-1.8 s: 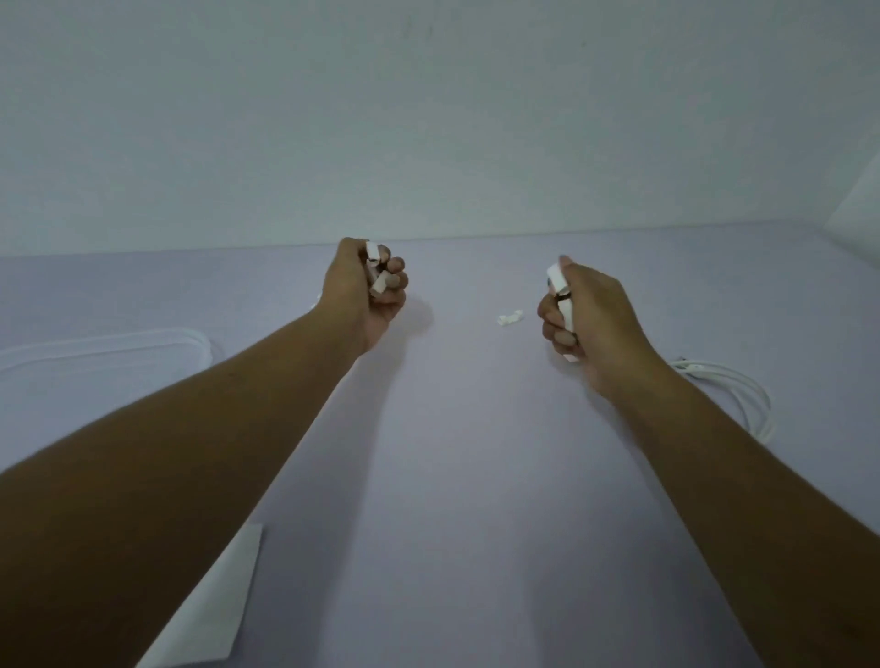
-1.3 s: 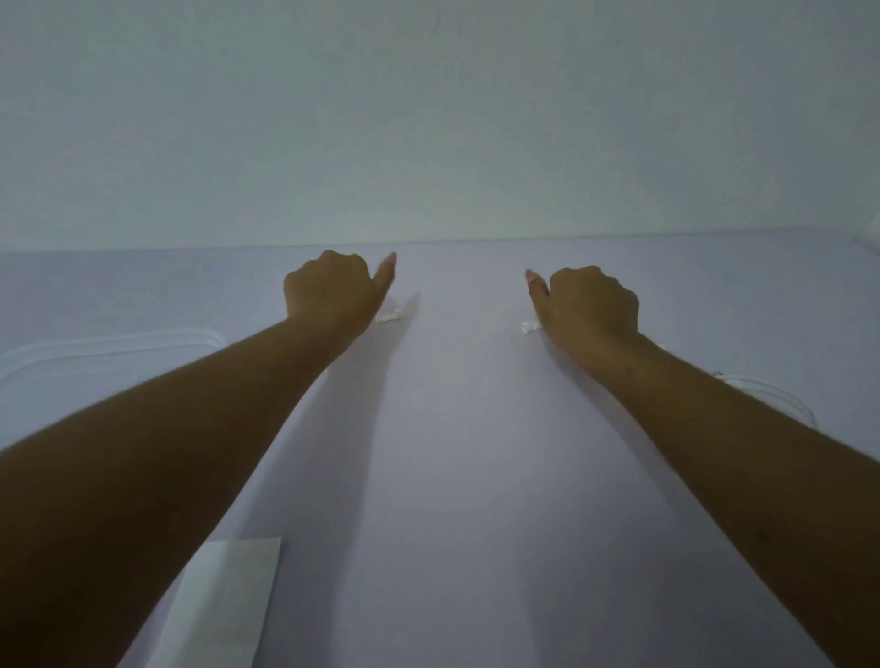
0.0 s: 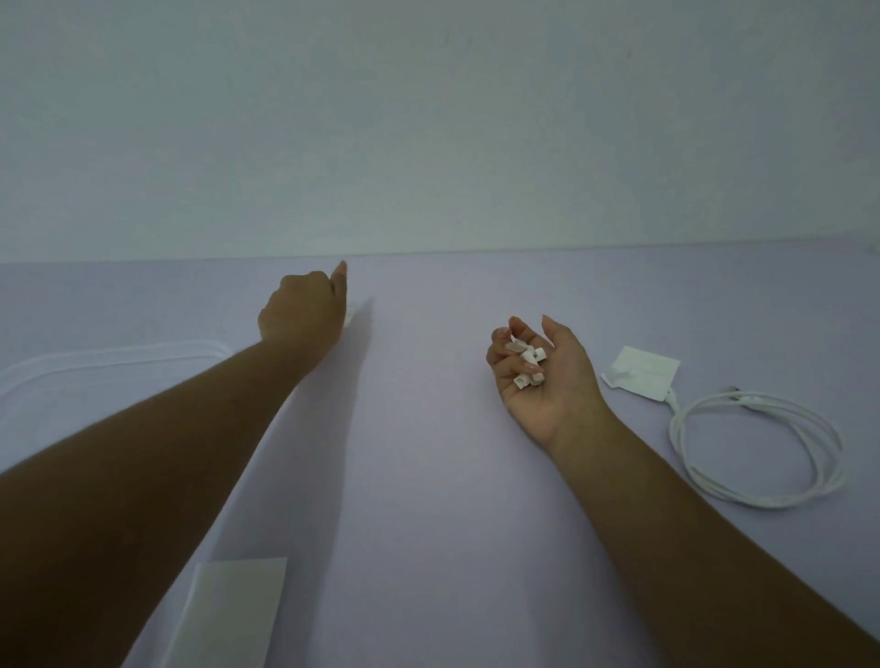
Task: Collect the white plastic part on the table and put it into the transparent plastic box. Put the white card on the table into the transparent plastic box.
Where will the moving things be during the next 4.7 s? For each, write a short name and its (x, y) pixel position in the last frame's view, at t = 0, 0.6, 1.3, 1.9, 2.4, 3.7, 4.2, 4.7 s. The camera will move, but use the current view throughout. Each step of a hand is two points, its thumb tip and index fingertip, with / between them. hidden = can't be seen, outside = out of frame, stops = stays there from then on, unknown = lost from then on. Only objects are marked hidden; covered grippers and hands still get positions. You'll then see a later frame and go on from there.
handful of white plastic clips: hidden (378, 307) (403, 309) outside outside outside outside outside
handful of white plastic clips: (528, 362) (542, 351) (452, 377) (284, 426) outside outside outside outside
left hand: (338, 262)/(324, 309) (378, 280)/(387, 316) (412, 287)/(421, 302) outside outside outside outside outside
right hand: (533, 316)/(512, 322) (543, 307)/(533, 332) (590, 327)/(617, 352) (240, 313)/(220, 457) outside outside outside (113, 435)/(167, 456)

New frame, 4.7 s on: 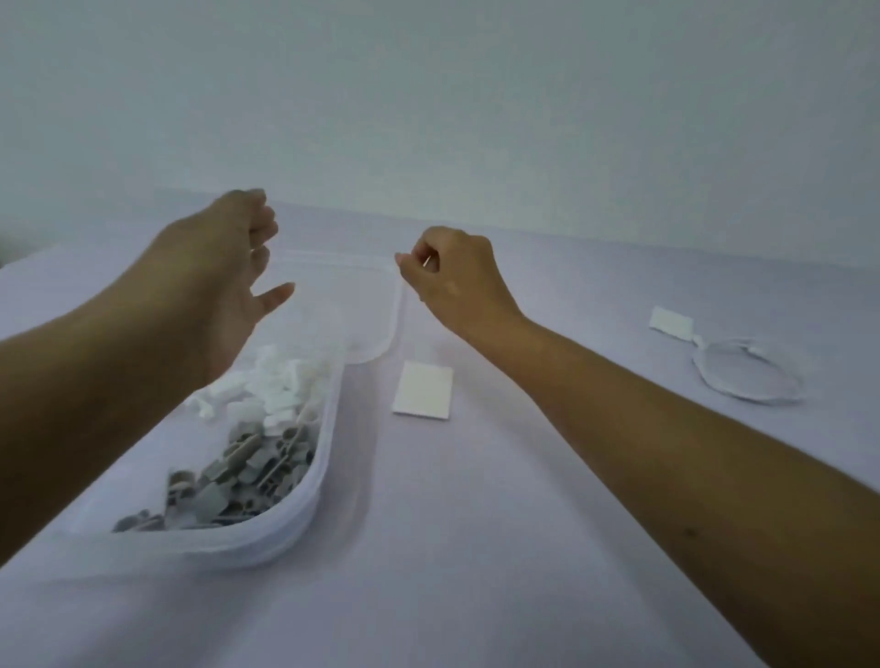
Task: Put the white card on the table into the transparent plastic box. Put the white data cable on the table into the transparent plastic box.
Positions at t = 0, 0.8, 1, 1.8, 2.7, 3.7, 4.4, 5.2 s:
larger white card: (424, 390) (424, 390) (423, 390) (425, 389) (479, 261) (159, 434) (151, 457) (151, 457)
smaller white card: (671, 324) (673, 322) (669, 320) (607, 321) (495, 257) (160, 432) (151, 455) (151, 455)
left hand: (294, 199)/(303, 202) (455, 399)/(452, 349) (458, 399)/(450, 361) (454, 409)/(453, 368) (466, 235)/(475, 241) (112, 437)/(143, 375) (370, 269)/(379, 254) (729, 353)/(677, 361)
right hand: (424, 258)/(437, 278) (663, 320)/(692, 318) (659, 323)/(690, 317) (596, 316)/(606, 324) (519, 264)/(512, 268) (196, 424)/(209, 393) (407, 289)/(421, 292) (772, 365)/(801, 360)

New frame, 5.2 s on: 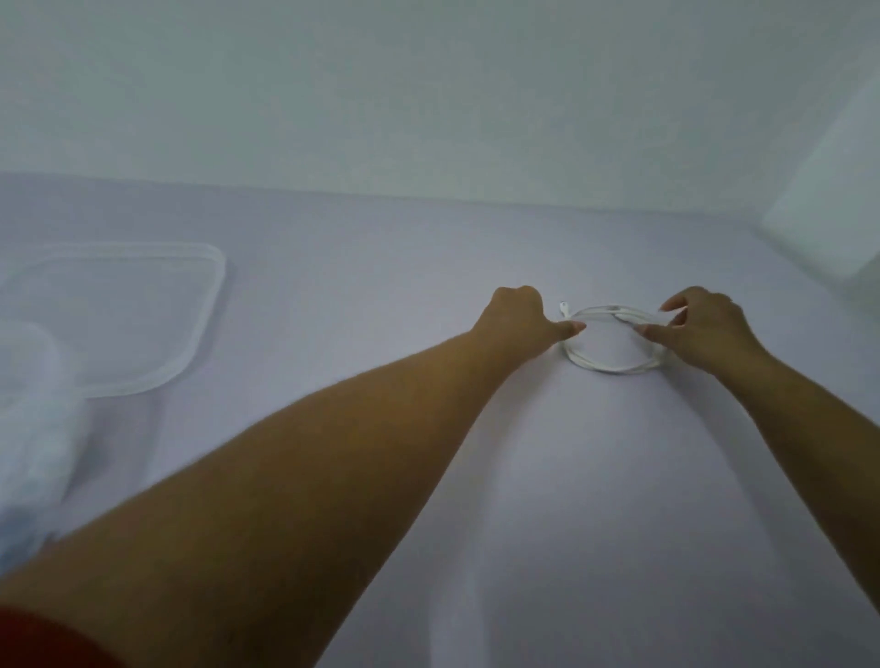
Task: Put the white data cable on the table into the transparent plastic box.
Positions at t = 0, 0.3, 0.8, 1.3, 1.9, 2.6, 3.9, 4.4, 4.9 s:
coiled white data cable: (615, 339) (614, 341) (554, 288) (405, 250) (359, 320) (338, 364) outside outside outside
left hand: (586, 327)/(537, 341) (563, 333)/(546, 325) (498, 274)/(504, 273) (332, 259)/(361, 252) (273, 324)/(297, 323) (233, 322)/(282, 326) outside outside outside
right hand: (634, 331)/(662, 321) (628, 335)/(642, 343) (595, 274)/(587, 274) (485, 257)/(485, 245) (440, 290)/(449, 256) (425, 289)/(377, 292) outside outside (181, 290)/(213, 277)

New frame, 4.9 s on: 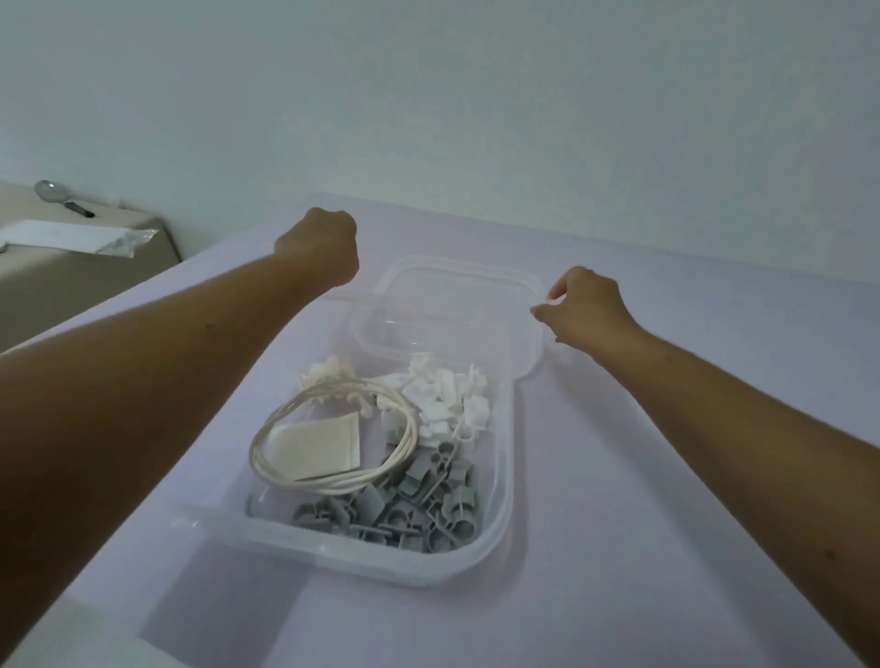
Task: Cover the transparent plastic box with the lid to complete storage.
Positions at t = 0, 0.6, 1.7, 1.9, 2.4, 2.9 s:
handful of white plastic clips: (331, 377) (331, 377) (331, 377) (331, 377) (411, 356) (639, 313)
handful of white plastic clips: (443, 393) (443, 393) (443, 393) (443, 393) (538, 375) (762, 326)
larger white card: (314, 448) (314, 448) (314, 448) (314, 448) (428, 417) (659, 353)
smaller white card: (312, 446) (312, 446) (312, 446) (312, 446) (428, 416) (660, 352)
coiled white data cable: (334, 435) (334, 435) (334, 435) (334, 435) (453, 404) (696, 344)
transparent plastic lid: (454, 317) (446, 294) (325, 434) (331, 428) (494, 374) (775, 309)
transparent plastic box: (364, 448) (364, 448) (364, 448) (342, 481) (486, 435) (738, 363)
left hand: (336, 255)/(344, 265) (353, 290)/(360, 287) (195, 380)/(238, 336) (189, 384)/(229, 342) (340, 346)/(366, 306) (642, 282)/(641, 262)
right hand: (541, 308)/(557, 301) (524, 326)/(526, 315) (486, 429)/(458, 377) (489, 433)/(511, 358) (632, 388)/(634, 338) outside/(872, 298)

